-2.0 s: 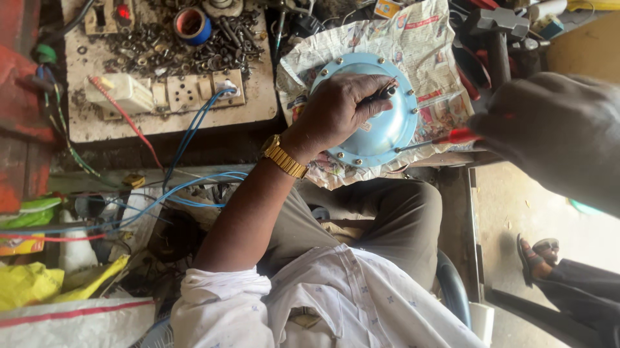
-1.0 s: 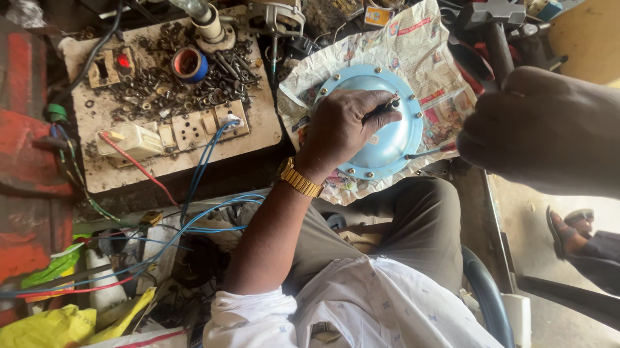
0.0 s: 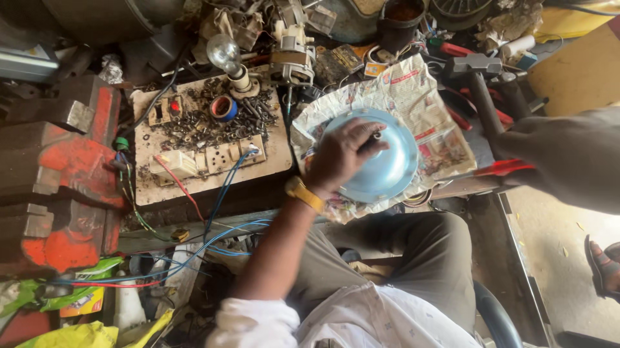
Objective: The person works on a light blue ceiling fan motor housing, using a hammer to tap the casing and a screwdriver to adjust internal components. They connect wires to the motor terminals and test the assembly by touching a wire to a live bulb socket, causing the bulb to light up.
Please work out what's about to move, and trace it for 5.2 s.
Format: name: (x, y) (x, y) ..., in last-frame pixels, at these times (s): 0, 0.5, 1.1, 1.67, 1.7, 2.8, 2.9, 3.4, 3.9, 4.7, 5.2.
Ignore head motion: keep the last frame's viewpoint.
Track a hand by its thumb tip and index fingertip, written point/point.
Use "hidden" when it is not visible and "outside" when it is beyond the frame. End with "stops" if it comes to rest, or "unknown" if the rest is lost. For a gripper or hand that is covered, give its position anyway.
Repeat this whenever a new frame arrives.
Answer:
light blue fan motor housing: (369, 156) (365, 152) (358, 159) (358, 160) (358, 160) (355, 156) (355, 156) (355, 145) stops
red-handled screwdriver: (489, 170) (461, 167) (429, 163) (433, 163) (433, 164) (428, 169) (433, 171) (444, 149) (451, 134) (426, 128) (426, 133)
left hand: (388, 146)/(382, 125) (383, 142)/(364, 132) (377, 150)/(365, 138) (377, 151)/(365, 140) (377, 151)/(365, 140) (382, 155)/(367, 142) (381, 155)/(367, 143) (369, 131)/(354, 117) (374, 137)/(367, 122) (410, 133)/(404, 142) (411, 137)/(404, 145)
right hand: (506, 181)/(494, 152) (494, 151)/(475, 140) (479, 162)/(451, 154) (481, 167)/(451, 154) (482, 168)/(452, 154) (462, 167)/(446, 160) (472, 168)/(455, 154) (461, 165)/(471, 152) (496, 157)/(478, 124) (458, 131)/(453, 122) (462, 135)/(458, 125)

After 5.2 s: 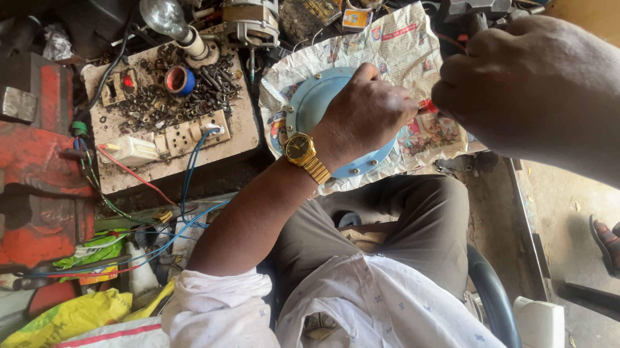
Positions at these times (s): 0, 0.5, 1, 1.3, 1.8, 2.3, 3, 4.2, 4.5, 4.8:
light blue fan motor housing: (342, 123) (357, 116) (345, 118) (349, 123) (356, 117) (357, 121) (354, 124) (357, 122) (360, 120) (380, 140)
red-handled screwdriver: (426, 105) (409, 122) (479, 127) (476, 126) (476, 117) (443, 125) (460, 109) (497, 17) (446, 37) (446, 37)
left hand: (409, 107)/(400, 117) (405, 102)/(396, 92) (400, 114)/(392, 100) (393, 114)/(387, 85) (382, 118)/(377, 101) (385, 115)/(374, 106) (375, 113)/(369, 97) (372, 105)/(366, 91) (364, 93)/(361, 78) (347, 80)/(360, 89)
right hand: (472, 109)/(469, 94) (474, 91)/(479, 80) (481, 120)/(495, 105) (493, 126)/(472, 95) (480, 116)/(504, 103) (481, 110)/(486, 102) (480, 94)/(460, 83) (524, 41)/(545, 29) (448, 103)/(450, 81) (417, 150)/(434, 92)

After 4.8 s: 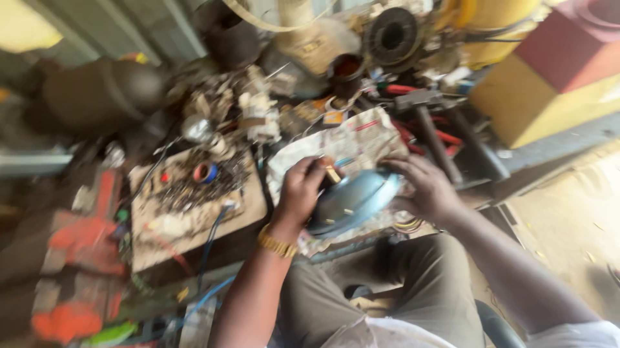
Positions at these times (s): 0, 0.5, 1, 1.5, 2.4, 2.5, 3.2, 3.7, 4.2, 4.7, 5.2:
light blue fan motor housing: (355, 201) (346, 182) (332, 178) (332, 168) (333, 172) (334, 170) (336, 175) (333, 169) (334, 191) (340, 234) (337, 195)
small black-handled hammer: (475, 145) (475, 145) (446, 127) (485, 120) (357, 188) (366, 216) (365, 191) (402, 173) (373, 141) (392, 156) (392, 156)
left hand: (324, 161)/(335, 167) (340, 139)/(341, 140) (341, 113)/(326, 129) (340, 109)/(328, 128) (339, 112)/(332, 128) (339, 112)/(332, 131) (341, 116)/(332, 124) (340, 104)/(330, 121) (348, 174)/(321, 157) (355, 275)/(338, 258) (346, 232)/(343, 229)
right hand: (384, 206)/(384, 163) (374, 192)/(382, 147) (444, 146)/(455, 128) (472, 163)/(468, 149) (376, 204)/(358, 172) (373, 221)/(353, 187) (380, 204)/(365, 171) (414, 188)/(404, 151) (382, 162)/(386, 145) (371, 199)/(360, 193) (369, 188)/(366, 166)

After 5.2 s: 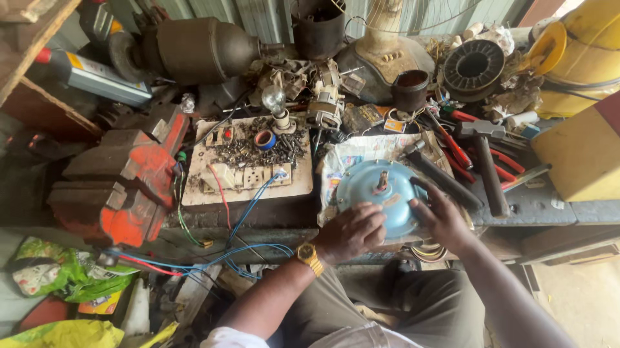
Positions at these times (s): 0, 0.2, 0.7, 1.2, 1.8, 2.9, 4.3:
light blue fan motor housing: (381, 197) (382, 197) (401, 193) (398, 194) (381, 198) (386, 207) (342, 197)
left hand: (383, 231)/(383, 227) (373, 214)/(360, 185) (392, 159)/(409, 189) (405, 180)/(415, 195) (402, 169)/(412, 181) (388, 190)/(384, 180) (139, 268)/(118, 278)
right hand: (411, 199)/(411, 179) (409, 205)/(423, 181) (412, 199)/(414, 185) stops

